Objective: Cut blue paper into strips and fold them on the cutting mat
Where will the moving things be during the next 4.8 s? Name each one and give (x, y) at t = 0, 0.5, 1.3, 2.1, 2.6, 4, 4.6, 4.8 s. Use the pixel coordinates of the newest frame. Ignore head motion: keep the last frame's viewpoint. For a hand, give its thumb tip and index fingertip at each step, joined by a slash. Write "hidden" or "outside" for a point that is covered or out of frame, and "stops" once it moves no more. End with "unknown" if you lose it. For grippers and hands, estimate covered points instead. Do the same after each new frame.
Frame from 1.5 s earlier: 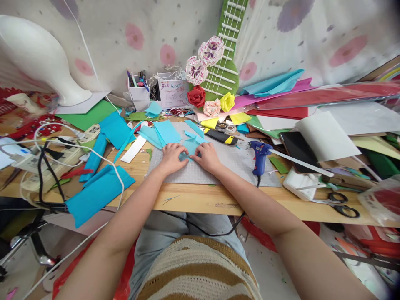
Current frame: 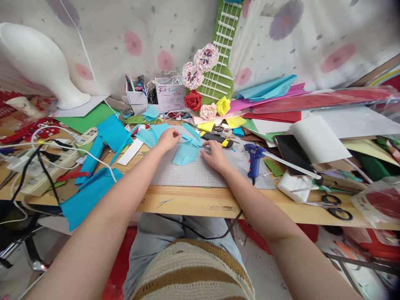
left hand: (179, 137)/(179, 138) (187, 144)/(186, 142) (176, 150)/(175, 140) (192, 161)/(193, 157) (193, 156)/(190, 158) (192, 157)/(189, 155) (192, 156)/(193, 153) (192, 156)/(193, 153)
right hand: (203, 151)/(202, 147) (208, 149)/(205, 145) (207, 158)/(196, 155) (197, 161)/(195, 157) (196, 163)/(195, 157) (200, 158)/(197, 155) stops

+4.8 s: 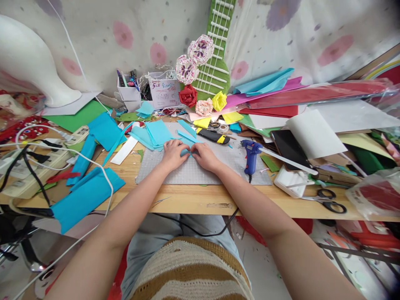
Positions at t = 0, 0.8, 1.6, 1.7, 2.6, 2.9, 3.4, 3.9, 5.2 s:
left hand: (188, 154)/(189, 151) (186, 156)/(187, 151) (185, 157)/(188, 153) (185, 157)/(188, 153) (167, 147)/(173, 145) (166, 146)/(174, 144) (166, 150)/(175, 145) (176, 156)/(181, 152) (178, 155)/(177, 151)
right hand: (194, 155)/(191, 153) (195, 156)/(192, 154) (190, 156)/(192, 148) (191, 156)/(193, 146) (188, 159)/(189, 157) (182, 160)/(185, 158) (190, 156)/(188, 159) (199, 156)/(196, 158) (197, 154)/(196, 155)

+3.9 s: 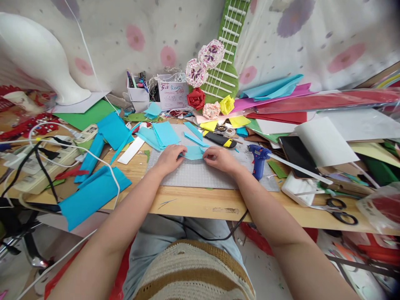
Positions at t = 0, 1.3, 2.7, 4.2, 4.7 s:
left hand: (182, 158)/(187, 154) (184, 157)/(183, 153) (186, 156)/(187, 157) (175, 140)/(174, 141) (175, 144)/(176, 141)
right hand: (206, 159)/(203, 160) (204, 156)/(202, 158) (204, 157)/(200, 156) (252, 141)/(260, 140) (269, 142)/(277, 146)

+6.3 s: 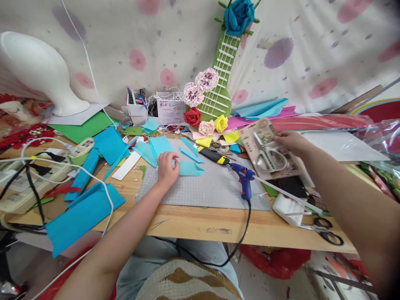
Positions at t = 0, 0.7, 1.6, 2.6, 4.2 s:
scissors blister package: (235, 162) (197, 163) (185, 192) (181, 201) (187, 189)
white-handled scissors: (240, 164) (207, 159) (197, 190) (194, 202) (194, 190)
left hand: (175, 161)/(178, 159) (161, 154)/(163, 158) (163, 173)/(162, 170) (163, 176)/(164, 173) (168, 172)/(162, 166)

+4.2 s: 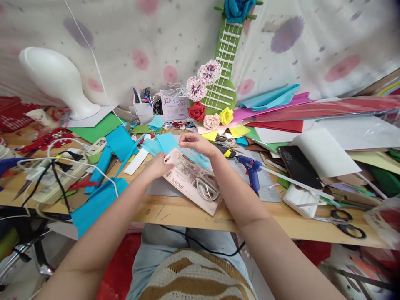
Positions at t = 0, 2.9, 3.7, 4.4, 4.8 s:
scissors blister package: (193, 181) (104, 252) stops
white-handled scissors: (200, 182) (149, 97) (191, 154) (202, 145) (202, 145)
left hand: (174, 167)/(168, 161) (160, 128)/(150, 118) (175, 165)/(177, 151) (135, 180)/(148, 170) (168, 161)/(170, 153)
right hand: (178, 146)/(182, 147) (172, 165)/(171, 161) (195, 157)/(197, 151) (198, 145)/(204, 150) unknown

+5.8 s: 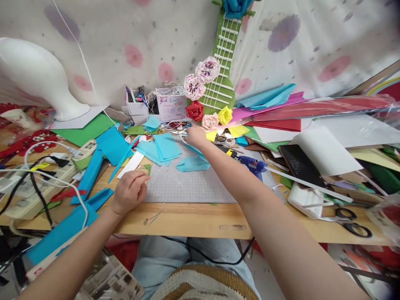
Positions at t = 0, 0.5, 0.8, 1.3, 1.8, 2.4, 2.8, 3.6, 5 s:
left hand: (143, 183)/(150, 177) (137, 168)/(138, 159) (122, 180)/(124, 156) (111, 183)/(112, 150) (162, 160)/(159, 146) (104, 207)/(103, 201) (88, 200)/(69, 198) (97, 133)/(103, 139) (182, 166)/(184, 157)
right hand: (186, 138)/(187, 134) (194, 145)/(191, 141) (205, 152)/(203, 148) (204, 158)/(202, 155) (208, 159)/(206, 155) (206, 162)/(208, 159) (206, 163)/(207, 160) (170, 168)/(170, 167) (206, 166)/(202, 164)

